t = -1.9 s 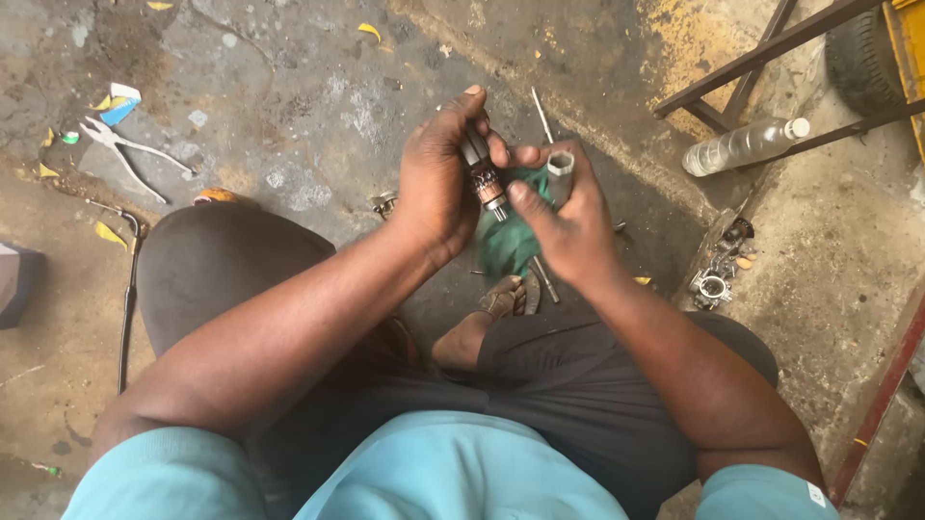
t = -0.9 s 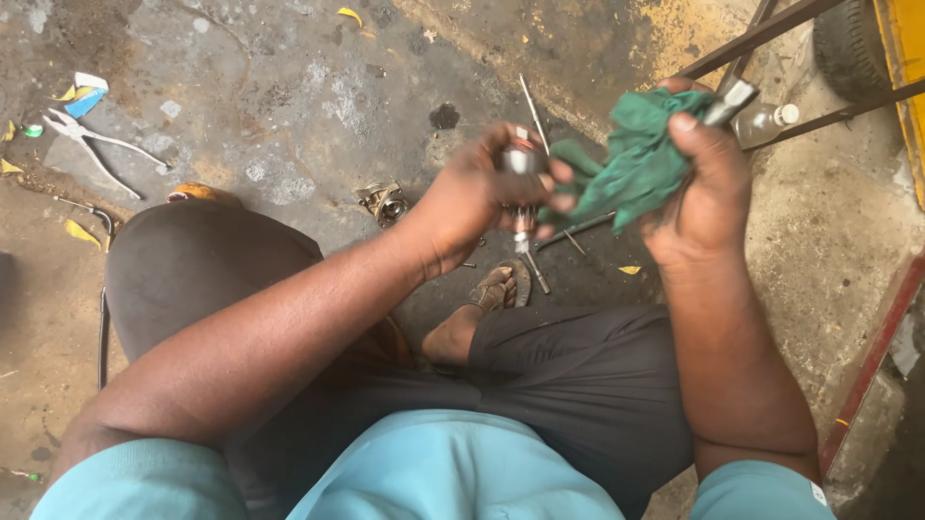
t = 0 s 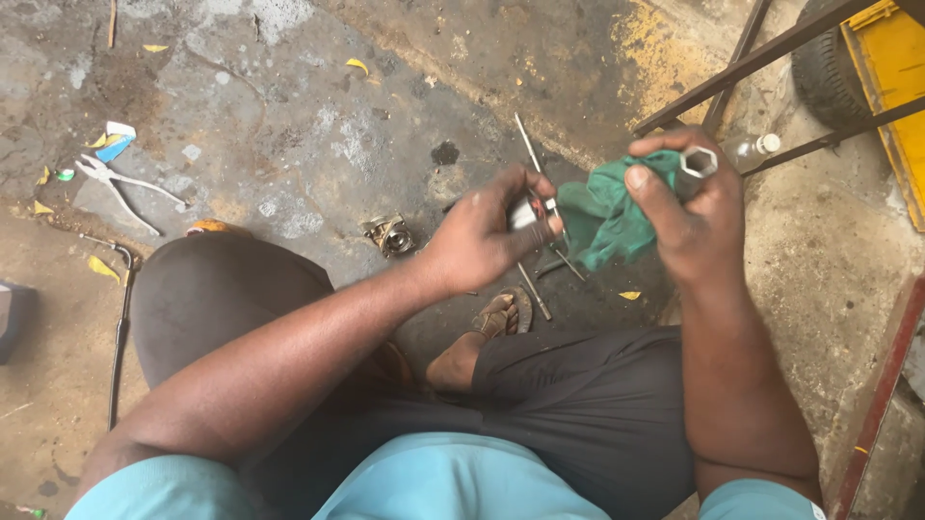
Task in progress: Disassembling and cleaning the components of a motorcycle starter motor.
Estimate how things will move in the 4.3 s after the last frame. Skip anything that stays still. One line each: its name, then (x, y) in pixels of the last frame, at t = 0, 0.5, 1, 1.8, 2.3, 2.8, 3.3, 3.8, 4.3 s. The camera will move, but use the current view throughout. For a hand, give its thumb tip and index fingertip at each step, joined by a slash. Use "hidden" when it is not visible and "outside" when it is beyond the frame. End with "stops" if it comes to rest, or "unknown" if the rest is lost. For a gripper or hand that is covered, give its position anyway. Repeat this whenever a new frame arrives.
starter motor armature with copper windings: (529, 215) (453, 181) (455, 173) (491, 184) (644, 210) (624, 199) (625, 197) (677, 213) (622, 236)
green cloth rag: (614, 212) (602, 248) (601, 238) stops
tubular hex socket spanner: (695, 168) (597, 207) (649, 161) (645, 173) (641, 188) (622, 180) (634, 173) (747, 197) (680, 227)
metal starter motor end housing: (389, 235) (389, 235) (389, 235) (389, 235) (389, 235) (407, 239) (448, 123) (519, 159) (566, 237)
left hand: (555, 233)/(543, 200) (478, 164)/(472, 167) (454, 135)/(459, 153) (482, 122)/(494, 160) (443, 180)/(417, 160) (406, 234)/(399, 218) (432, 107)/(430, 119) (489, 143)/(503, 137) (526, 179)/(564, 181)
right hand: (637, 173)/(641, 157) (584, 216)/(609, 196) (645, 180)/(677, 161) (488, 210)/(492, 164) (607, 233)/(630, 216) (597, 216)/(627, 196) (597, 208)/(627, 202) (689, 216)/(717, 199) (618, 255)/(655, 232)

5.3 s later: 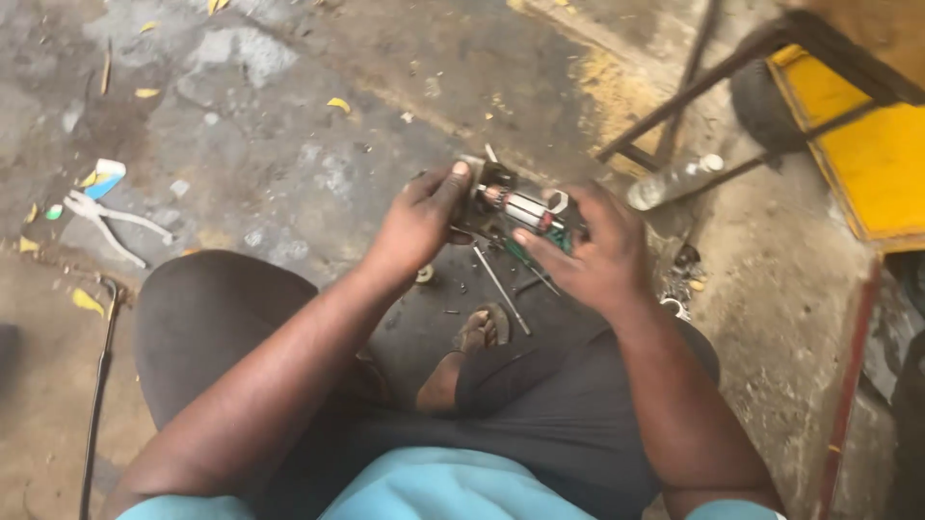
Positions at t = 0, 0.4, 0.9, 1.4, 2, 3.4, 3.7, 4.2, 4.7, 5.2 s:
starter motor armature with copper windings: (525, 211) (517, 221) (515, 215) (517, 248) (511, 251) (491, 232) (508, 230) (500, 246) (503, 253) (502, 255)
tubular hex socket spanner: (556, 202) (555, 216) (540, 200) (550, 233) (533, 241) (538, 270) (566, 258) (535, 297) (554, 260) (536, 287)
metal starter motor end housing: (474, 199) (471, 209) (469, 198) (478, 233) (470, 233) (447, 246) (454, 244) (459, 251) (463, 253) (464, 258)
left hand: (462, 169)/(477, 181) (463, 178)/(486, 200) (465, 183)/(465, 177) (459, 209)/(454, 213) (458, 213)/(451, 218) (442, 193)/(471, 209) (444, 191)/(469, 208) (441, 209)/(462, 220) stops
right hand: (521, 232)/(551, 189) (516, 248)/(545, 201) (508, 236)/(543, 198) (515, 263)/(506, 239) (502, 264)/(496, 241) (534, 251)/(518, 216) (529, 251)/(538, 203) (512, 279)/(514, 231) (523, 266)/(538, 208) (522, 291)/(529, 225)

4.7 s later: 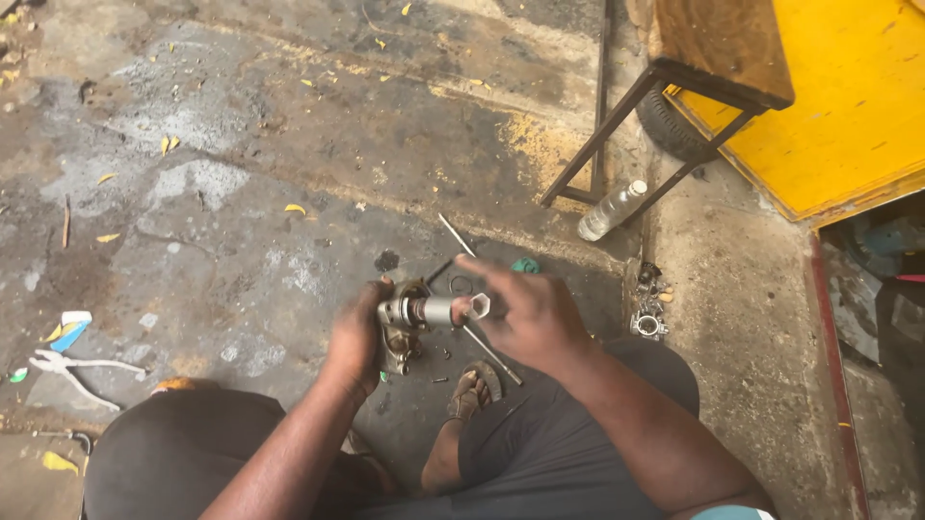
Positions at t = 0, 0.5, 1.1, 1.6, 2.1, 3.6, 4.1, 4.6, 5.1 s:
starter motor armature with copper windings: (435, 311) (436, 312) (441, 319) (442, 310) (444, 320) (442, 317) (444, 322) (449, 321) (452, 328)
tubular hex socket spanner: (483, 306) (474, 335) (483, 345) (480, 328) (495, 350) (478, 340) (479, 345) (493, 337) (490, 347)
right hand: (458, 318)/(455, 263) (464, 341)/(453, 280) (456, 337)/(452, 276) (459, 341)/(457, 280) (461, 347)/(458, 288) (453, 349)/(443, 299) (447, 351)/(444, 298) (454, 355)/(457, 301) (456, 367)/(459, 300)

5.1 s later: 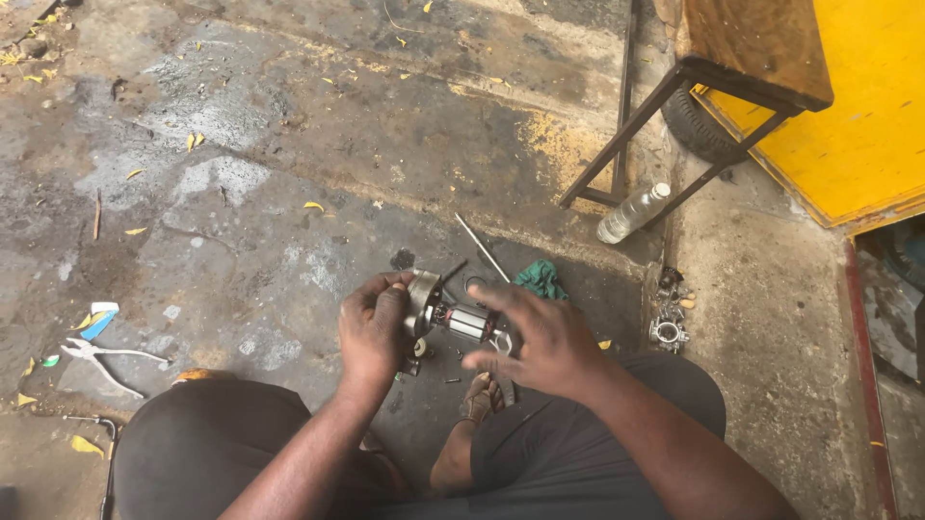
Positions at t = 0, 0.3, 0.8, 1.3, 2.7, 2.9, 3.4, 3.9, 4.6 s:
starter motor armature with copper windings: (467, 322) (474, 306) (472, 306) (458, 317) (446, 315) (444, 305) (463, 294) (449, 288) (456, 295)
tubular hex socket spanner: (504, 342) (514, 333) (508, 333) (494, 338) (485, 346) (485, 337) (511, 330) (526, 310) (492, 306)
metal starter motor end housing: (419, 306) (419, 298) (414, 288) (407, 292) (399, 285) (399, 278) (419, 284) (413, 295) (406, 290)
left hand: (395, 286)/(410, 282) (402, 285)/(409, 269) (368, 269)/(402, 260) (356, 273)/(384, 275) (359, 275)/(389, 276) (360, 275)/(381, 264) (385, 268)/(418, 257) (386, 264)/(415, 269) (394, 261)/(407, 273)
right hand: (470, 361)/(475, 295) (476, 337)/(484, 294) (472, 334)/(478, 298) (457, 343)/(468, 304) (449, 352)/(467, 295) (447, 354)/(468, 300) (475, 314)/(475, 272) (477, 316)/(487, 251) (447, 321)/(450, 267)

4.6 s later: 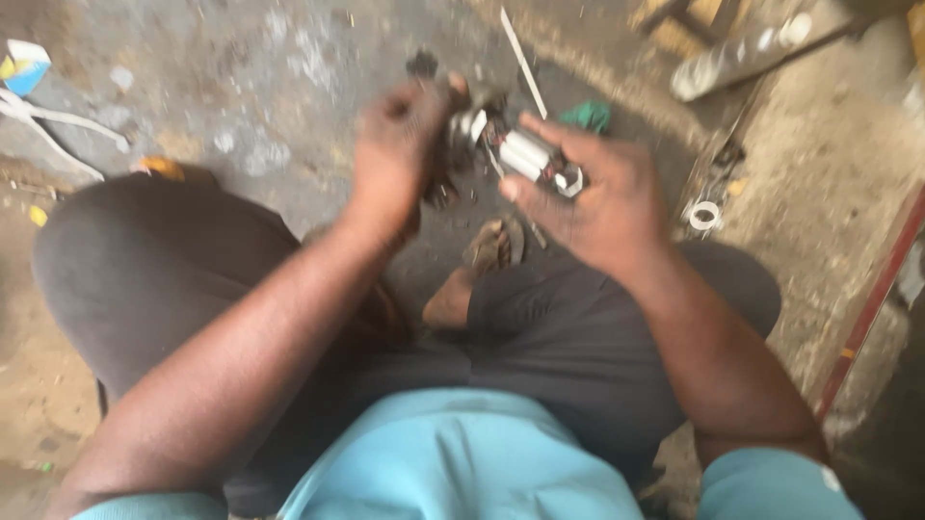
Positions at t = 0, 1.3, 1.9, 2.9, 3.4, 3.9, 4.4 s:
starter motor armature with copper windings: (526, 156) (473, 262) (701, 227) hidden hidden hidden hidden
metal starter motor end housing: (460, 133) (484, 259) (2, 199) (359, 487) outside outside (376, 393)
left hand: (453, 87)/(463, 110) (457, 282)/(467, 220) (54, 187)/(80, 127) (290, 481)/(353, 496) outside/(179, 437) outside/(221, 396) (318, 387)/(309, 343)
right hand: (505, 187)/(529, 114) (464, 305)/(460, 266) (696, 247)/(700, 223) (662, 234)/(665, 229) (654, 245)/(653, 245) (650, 206)/(645, 211) (583, 132)/(595, 122)

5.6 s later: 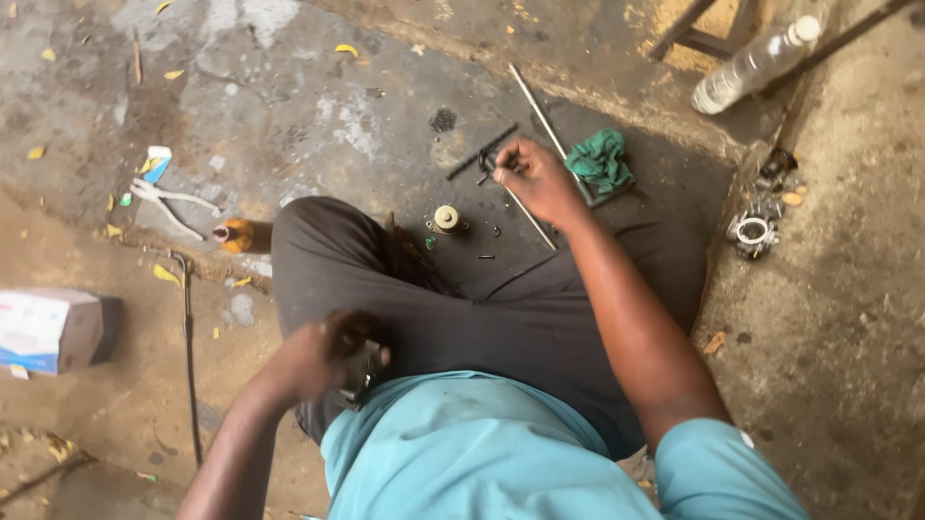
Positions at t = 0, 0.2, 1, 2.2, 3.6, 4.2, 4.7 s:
green cloth rag: (598, 160) (598, 160) (598, 160) (642, 121) (426, 223) (423, 216) (418, 230)
metal starter motor end housing: (358, 368) (341, 360) stops
small black motor part: (499, 163) (437, 204) (355, 260) (381, 221) (374, 231) stops
left hand: (383, 349)/(374, 322) (381, 257)/(373, 229) (344, 249)/(354, 242) (342, 185)/(407, 197) (342, 204)/(391, 208) (351, 200)/(395, 210) (346, 205)/(390, 213)
right hand: (497, 178)/(501, 169) (446, 227)/(446, 218) (538, 185)/(555, 180) (706, 81)/(706, 66) (436, 213)/(449, 205) (391, 263)/(369, 257) (386, 269)/(365, 263)

